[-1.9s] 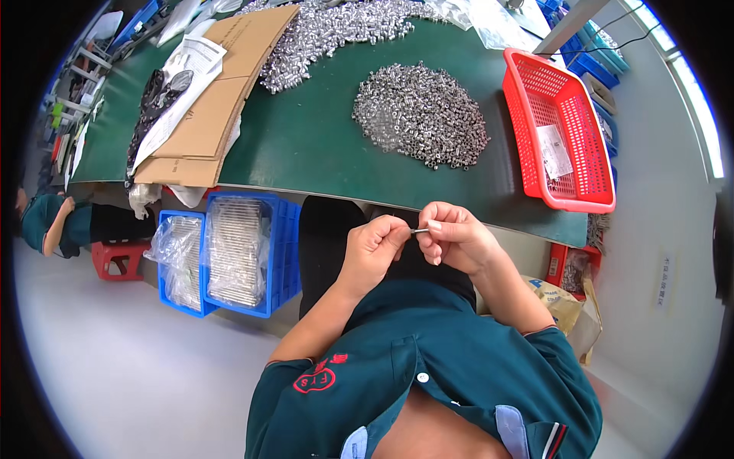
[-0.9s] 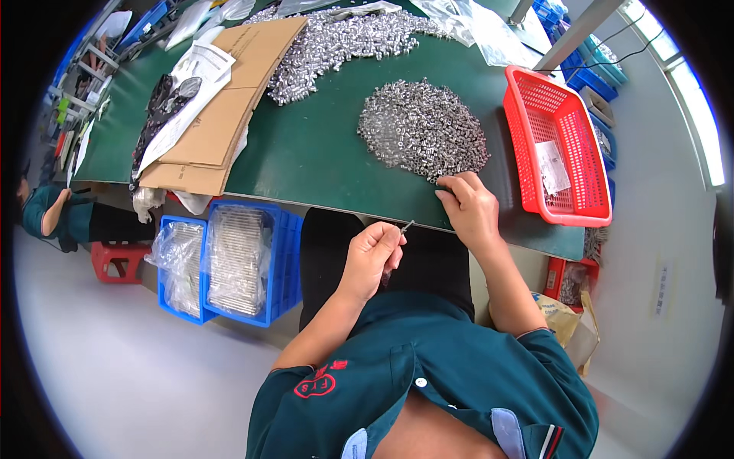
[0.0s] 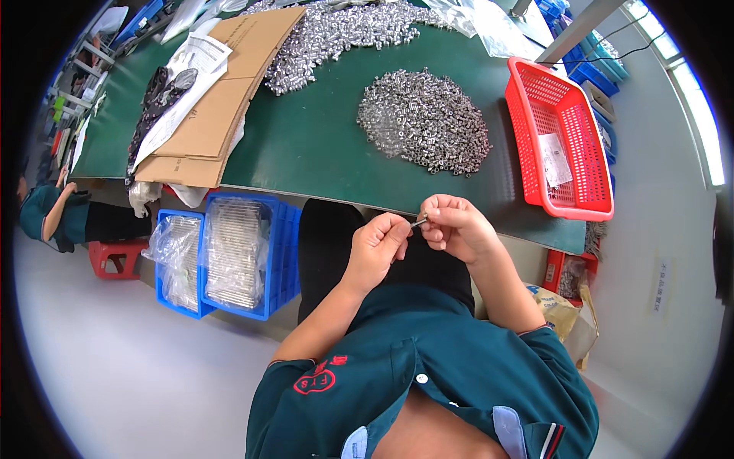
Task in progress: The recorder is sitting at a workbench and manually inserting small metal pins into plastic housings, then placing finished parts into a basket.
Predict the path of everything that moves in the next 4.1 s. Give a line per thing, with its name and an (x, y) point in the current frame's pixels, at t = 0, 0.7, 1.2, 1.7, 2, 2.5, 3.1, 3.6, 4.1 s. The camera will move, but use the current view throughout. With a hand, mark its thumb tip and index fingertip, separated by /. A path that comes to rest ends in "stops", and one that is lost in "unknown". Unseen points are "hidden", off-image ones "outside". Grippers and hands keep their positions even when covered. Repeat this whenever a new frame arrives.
thin metal rod: (417, 224) (411, 225) (402, 217) (400, 219) (401, 222) (399, 217) (407, 218) (411, 225) (410, 235)
left hand: (405, 225)/(409, 234) (400, 225)/(405, 236) (392, 220)/(396, 234) (390, 221)/(393, 236) (391, 223)/(395, 239) (388, 220)/(393, 234) (396, 220)/(401, 232) (399, 225)/(402, 236) (400, 233)/(404, 242)
right hand: (433, 208)/(432, 214) (424, 217)/(418, 220) (446, 183)/(443, 169) (439, 183)/(438, 174) (437, 185)/(438, 175) (429, 180)/(433, 174) (425, 206)/(422, 209) (426, 214)/(422, 216) (429, 223)/(423, 226)

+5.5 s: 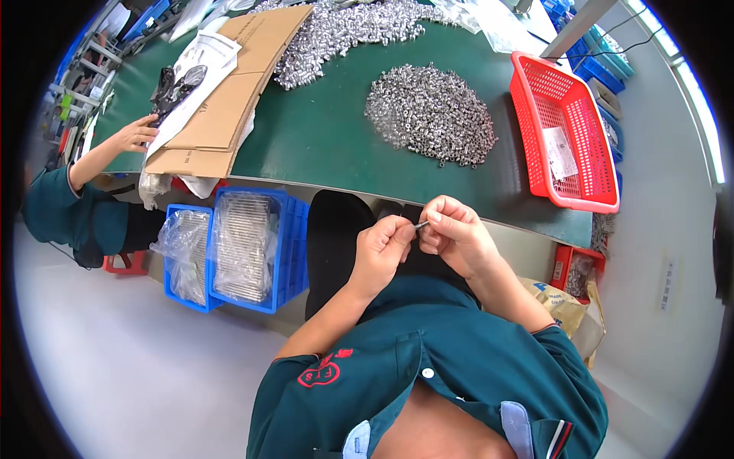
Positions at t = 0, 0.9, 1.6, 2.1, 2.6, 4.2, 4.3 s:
thin metal rod: (420, 226) (417, 217) (419, 223) (419, 221) (412, 213) stops
left hand: (411, 227)/(413, 236) (406, 216)/(409, 230) (409, 222)/(411, 234) (410, 219)/(415, 233) (399, 215)/(405, 228) stops
right hand: (436, 208)/(430, 216) (437, 199)/(428, 206) (429, 207)/(422, 215) (427, 218)/(426, 211) (453, 175)/(452, 163) (450, 194)/(450, 190) (447, 199)/(446, 196)

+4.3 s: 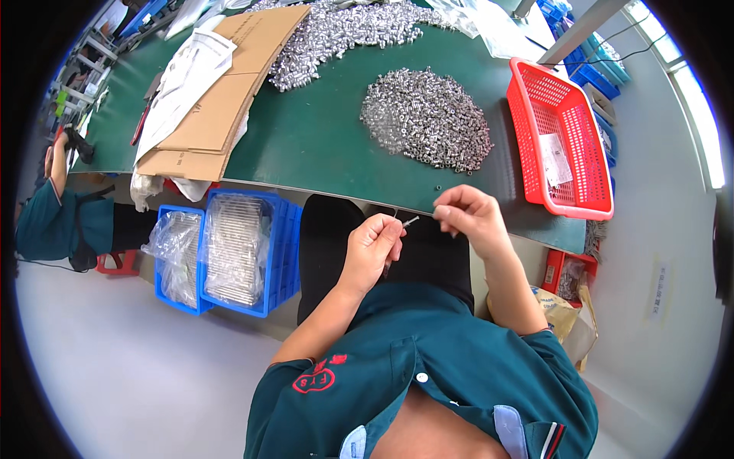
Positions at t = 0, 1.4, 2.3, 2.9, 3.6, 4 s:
right hand: (442, 205)/(441, 202) (427, 226)/(420, 226) (441, 189)/(443, 185) (429, 214)/(427, 219) (428, 224)/(424, 226) (418, 226)/(415, 219)

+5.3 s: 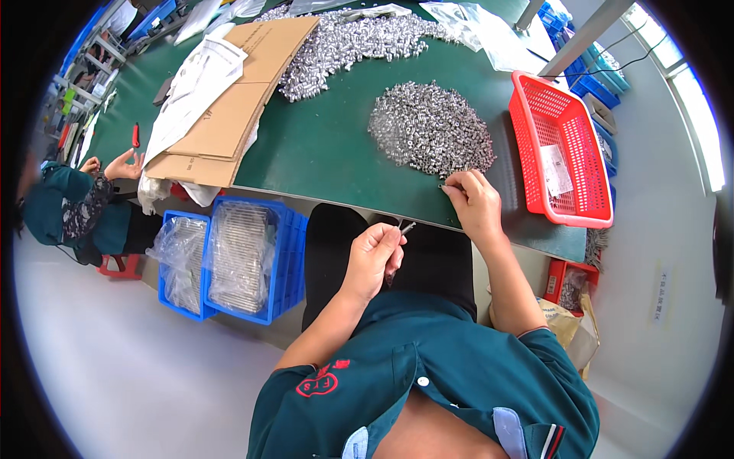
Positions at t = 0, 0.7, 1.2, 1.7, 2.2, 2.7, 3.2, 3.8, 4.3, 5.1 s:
thin metal rod: hidden (412, 233) (415, 238) (413, 238) (416, 243) (414, 233) (537, 168) (585, 153) (579, 155) (596, 166)
small metal sleeve: (444, 187) (420, 228) (423, 234) (421, 235) (423, 241) (417, 229) hidden hidden hidden hidden
right hand: (448, 187)/(453, 184) (426, 225)/(424, 224) (429, 235)/(426, 230) (432, 225)/(426, 229) (429, 232)/(425, 234) (425, 226)/(421, 223) (538, 178)/(536, 161) (589, 163)/(591, 158) (582, 161)/(587, 159) (612, 172)/(612, 173)

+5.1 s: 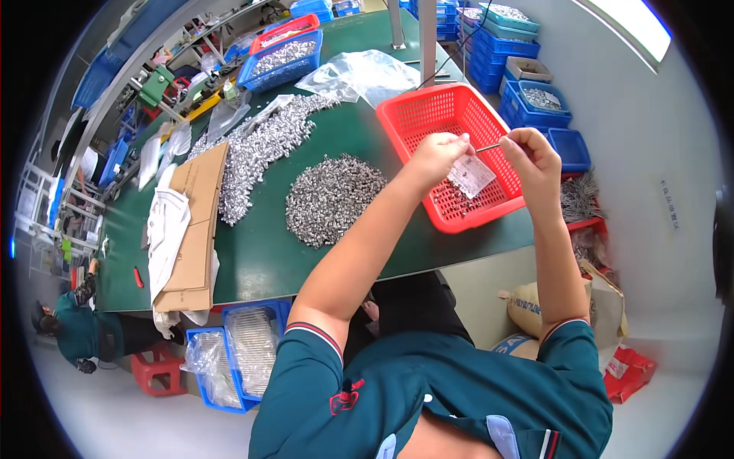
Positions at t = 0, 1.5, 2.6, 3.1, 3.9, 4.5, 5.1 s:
thin metal rod: (487, 147) (342, 291) (346, 293) (346, 292) (347, 290) (354, 299) (348, 295)
left hand: (469, 139)/(475, 156) (338, 297)/(343, 300) (342, 301)/(349, 305) (342, 301)/(349, 306) (343, 297)/(350, 302) (351, 304)/(357, 306) (342, 301)/(350, 306)
right hand: (503, 142)/(505, 142) (348, 281)/(348, 279) (367, 246)/(361, 238) (367, 249)/(365, 243) (370, 254)/(368, 249) (359, 292)/(358, 288) (370, 254)/(362, 243)

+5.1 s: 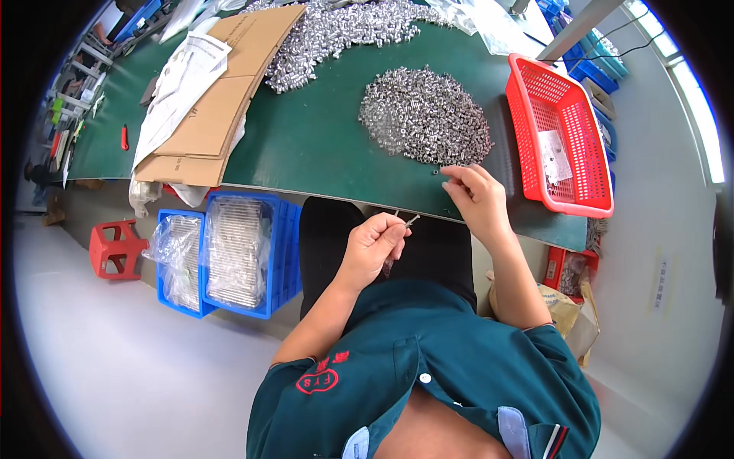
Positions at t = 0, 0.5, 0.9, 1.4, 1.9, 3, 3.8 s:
small metal sleeve: (436, 172) (432, 182) (417, 216) (420, 230) hidden hidden hidden
right hand: (449, 187)/(445, 172) (439, 184)/(440, 179) (422, 216)/(421, 213) (424, 230)/(423, 226) (450, 179)/(449, 163) (447, 182)/(448, 175) (426, 231)/(424, 226)

